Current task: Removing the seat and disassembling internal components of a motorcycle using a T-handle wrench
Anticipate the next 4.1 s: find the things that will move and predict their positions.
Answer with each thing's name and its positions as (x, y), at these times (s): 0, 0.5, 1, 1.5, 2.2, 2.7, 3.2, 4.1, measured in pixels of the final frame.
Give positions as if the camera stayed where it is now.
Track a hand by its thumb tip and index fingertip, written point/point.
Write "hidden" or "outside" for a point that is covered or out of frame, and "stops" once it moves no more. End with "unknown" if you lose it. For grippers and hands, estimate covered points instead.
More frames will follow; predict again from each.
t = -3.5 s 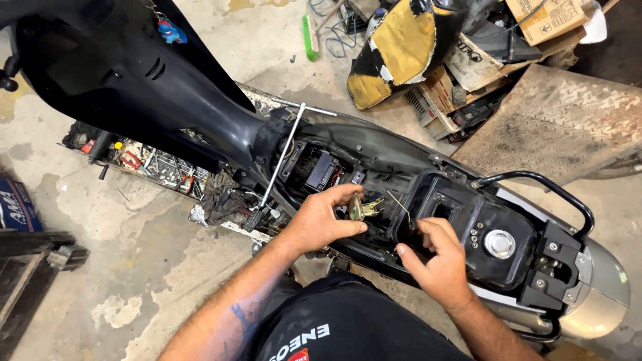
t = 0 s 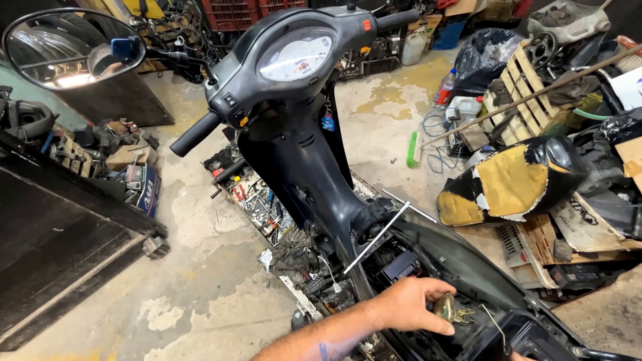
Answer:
brass fuel level sender with wire float arm: (454, 312) (454, 311) (454, 311) (478, 319) (498, 343) (497, 351) (492, 348) (404, 260)
left hand: (450, 331)/(455, 293) (452, 331)/(455, 291) (452, 329)/(455, 292) (484, 339)/(476, 304) outside/(492, 324) outside/(492, 337) outside/(485, 335) (403, 274)/(394, 253)

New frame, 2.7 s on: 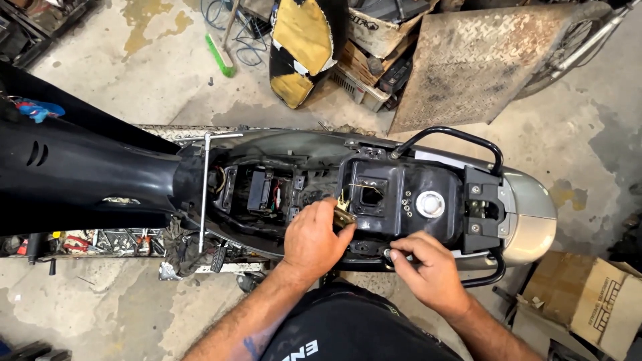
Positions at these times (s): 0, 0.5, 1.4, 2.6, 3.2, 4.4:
brass fuel level sender with wire float arm: (343, 213) (341, 211) (241, 196) (250, 191) (251, 194) (279, 170)
left hand: (353, 226)/(334, 205) (351, 226)/(331, 206) (248, 210)/(227, 198) (257, 201)/(235, 192) (259, 199)/(238, 195) (286, 170)/(270, 178)
right hand: (393, 252)/(391, 246) (388, 254)/(388, 248) (429, 272)/(432, 267) (428, 248)/(434, 239) (424, 244)/(429, 243) (424, 252)/(424, 244)

